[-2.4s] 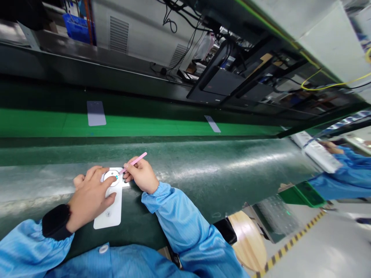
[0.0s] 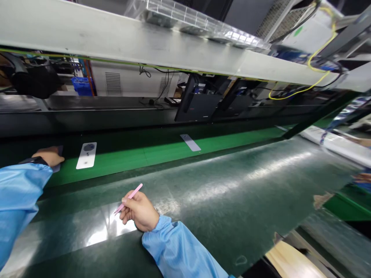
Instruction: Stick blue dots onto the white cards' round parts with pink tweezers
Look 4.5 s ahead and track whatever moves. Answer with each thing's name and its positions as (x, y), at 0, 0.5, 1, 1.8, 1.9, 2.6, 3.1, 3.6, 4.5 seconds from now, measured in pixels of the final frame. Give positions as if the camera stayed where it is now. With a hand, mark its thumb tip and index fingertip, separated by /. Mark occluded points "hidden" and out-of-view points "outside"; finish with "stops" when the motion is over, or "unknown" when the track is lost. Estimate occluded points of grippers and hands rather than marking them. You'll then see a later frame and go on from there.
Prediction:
pink tweezers: (129, 198) (129, 198) (142, 184) (139, 181) (138, 181) (127, 200) (128, 202) stops
white card with round part: (56, 158) hidden hidden (91, 262) (91, 261) (92, 261) (90, 267) stops
left hand: (65, 154)/(56, 158) (52, 138)/(42, 147) unknown
right hand: (117, 199)/(122, 200) (116, 200)/(122, 201) (126, 183)/(136, 187) (126, 188)/(131, 189) (125, 188)/(131, 190) (109, 206)/(121, 208) (110, 209)/(119, 212) (109, 210)/(119, 212) (112, 210)/(117, 213)

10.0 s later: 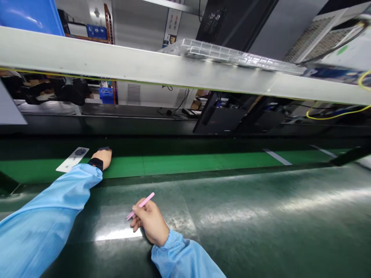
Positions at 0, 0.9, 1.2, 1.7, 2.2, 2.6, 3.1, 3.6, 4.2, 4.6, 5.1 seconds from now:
pink tweezers: (141, 205) (159, 196) (155, 203) (154, 204) (156, 204) (146, 206) (144, 208) stops
white card with round part: (104, 151) (111, 248) (118, 252) (123, 259) (128, 262) (127, 268) (125, 271) stops
blue dot sticker: hidden hidden hidden hidden (146, 231) (133, 236) stops
left hand: (116, 158)/(110, 155) (106, 234)/(104, 235) (118, 240)/(114, 229) (124, 249)/(120, 237) (126, 253)/(123, 236) (126, 261)/(125, 246) (126, 263)/(121, 257) (126, 262)/(121, 255) (125, 261)/(121, 255) (125, 260)/(123, 251) (125, 256)/(128, 247)
right hand: (129, 205)/(136, 208) (145, 200)/(152, 200) (143, 210)/(147, 211) (143, 212)/(147, 212) (137, 211)/(151, 212) (125, 211)/(138, 217) (128, 216)/(137, 219) (131, 215)/(136, 218) (131, 216)/(135, 219) stops

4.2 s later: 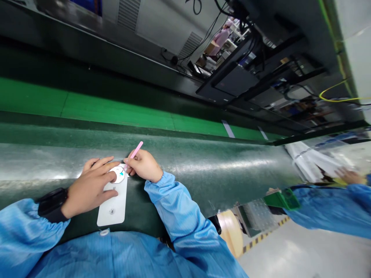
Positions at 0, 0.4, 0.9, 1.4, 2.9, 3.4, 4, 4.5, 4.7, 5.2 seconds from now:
left hand: (114, 190)/(110, 186) (114, 189)/(111, 184) (114, 187)/(116, 181) (113, 186)/(119, 179) (114, 185)/(117, 174) stops
right hand: (119, 161)/(124, 163) (119, 161)/(124, 163) (118, 162)/(124, 162) (117, 162)/(124, 162) (111, 157)/(124, 159) stops

